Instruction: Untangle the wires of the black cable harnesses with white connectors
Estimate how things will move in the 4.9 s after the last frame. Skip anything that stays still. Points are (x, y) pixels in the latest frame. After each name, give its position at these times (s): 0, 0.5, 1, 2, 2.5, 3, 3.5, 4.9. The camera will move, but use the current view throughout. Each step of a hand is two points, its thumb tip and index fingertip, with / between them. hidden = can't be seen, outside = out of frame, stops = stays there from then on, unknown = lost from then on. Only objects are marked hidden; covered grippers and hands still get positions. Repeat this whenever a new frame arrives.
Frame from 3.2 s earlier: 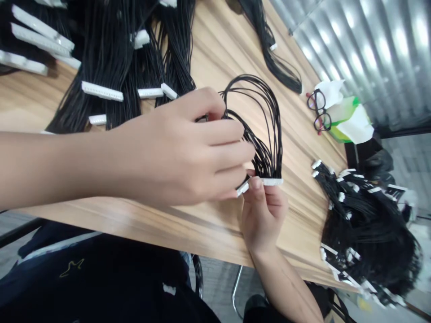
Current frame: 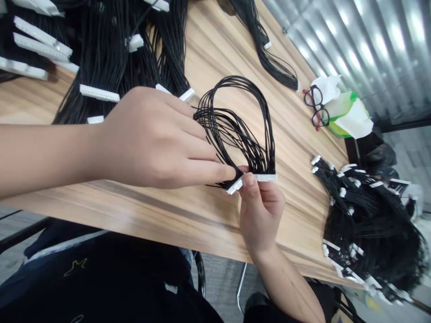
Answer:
black cable harness with white connectors: (237, 135) (251, 136) (242, 135) (246, 136) (240, 130) (228, 134) (213, 158) (244, 137)
left hand: (211, 160)/(226, 168) (234, 150)/(232, 149) (225, 145)/(220, 162) (235, 140)/(216, 159) (228, 200)/(192, 165) (223, 115)/(188, 119) (226, 134)/(234, 148) (229, 151)/(225, 151)
right hand: (245, 174)/(233, 173) (248, 178)/(238, 172) (249, 179)/(241, 172) (241, 172)/(228, 175) (245, 172)/(237, 169) (238, 173)/(224, 177) (217, 186)/(207, 204) (245, 176)/(231, 175)

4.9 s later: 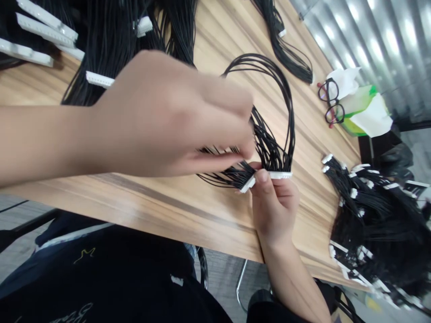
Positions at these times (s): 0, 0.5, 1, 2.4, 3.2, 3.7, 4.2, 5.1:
black cable harness with white connectors: (259, 130) (256, 128) (254, 127) (243, 129) (220, 155) (250, 130) (244, 126) (235, 128)
left hand: (246, 144)/(238, 146) (248, 137)/(208, 161) (240, 146)/(219, 161) (238, 120)/(216, 122) (245, 138)/(250, 153) (243, 149)/(224, 152) (247, 146)/(221, 160) (231, 164)/(214, 165)
right hand: (257, 172)/(241, 171) (253, 173)/(238, 170) (250, 171)/(234, 183) (248, 165)/(235, 169) (234, 182)/(218, 186) (256, 166)/(239, 165) (248, 164)/(234, 174) (234, 169)/(222, 186)

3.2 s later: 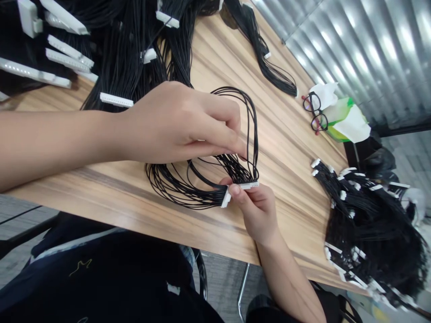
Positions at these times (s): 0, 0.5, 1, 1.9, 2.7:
black cable harness with white connectors: (215, 161) (241, 139) (236, 136) (228, 138) (226, 137)
left hand: (235, 146)/(241, 159) (233, 155)/(218, 158) (237, 153)/(217, 166) (225, 169)/(210, 170) (225, 97)/(214, 97)
right hand: (228, 185)/(214, 189) (247, 170)/(233, 170) (241, 169)/(229, 178) (228, 174)/(218, 190) (246, 166)/(231, 171)

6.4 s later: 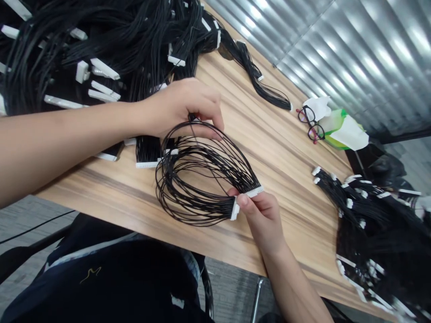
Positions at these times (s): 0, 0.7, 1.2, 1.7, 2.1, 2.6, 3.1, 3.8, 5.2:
black cable harness with white connectors: (205, 172) (202, 172) (221, 158) (236, 148) (231, 151) (233, 151) (234, 149) (224, 156) (221, 179)
left hand: (225, 133)/(219, 136) (233, 157)/(237, 145) (222, 123)/(237, 120) (236, 166)/(220, 161) unknown
right hand: (237, 195)/(224, 204) (231, 192)/(217, 200) (248, 180)/(235, 179) (250, 178)/(238, 178) (241, 180)/(230, 186) (241, 179)/(230, 185) (236, 179)/(230, 191) (232, 178)/(229, 194) (241, 176)/(230, 185)

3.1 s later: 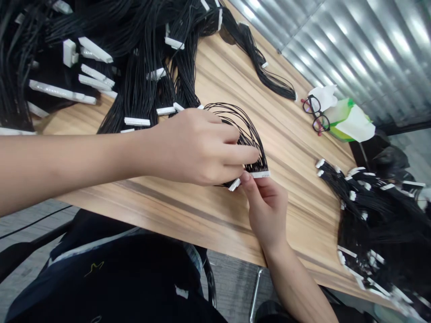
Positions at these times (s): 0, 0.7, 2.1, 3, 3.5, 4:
black cable harness with white connectors: (237, 139) (228, 147) (225, 170) outside outside outside
left hand: (247, 161)/(223, 166) (227, 137)/(181, 129) (272, 144)/(314, 159) outside (386, 205)/(374, 185) (413, 197)/(403, 185)
right hand: (240, 171)/(233, 184) (234, 170)/(231, 187) (246, 167)/(233, 177) outside outside outside

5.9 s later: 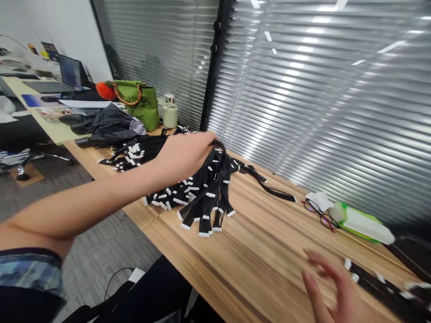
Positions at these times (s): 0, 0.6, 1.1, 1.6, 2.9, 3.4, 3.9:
black cable harness with white connectors: (221, 151) (174, 2) (172, 151) hidden hidden hidden hidden
black cable harness with white connectors: hidden hidden (217, 156) (234, 185) (268, 218) (289, 236) (273, 245)
left hand: (208, 143)/(209, 140) (182, 14)/(176, 11) (211, 144)/(208, 137) (221, 196)/(232, 173) (273, 243)/(278, 249) (267, 251)/(277, 237) (282, 272)/(295, 278)
right hand: (302, 270)/(304, 253) (223, 178)/(224, 174) (223, 182)/(229, 173) (239, 189)/(236, 196) (273, 231)/(278, 247) (261, 240)/(261, 244) (252, 254)/(249, 270)

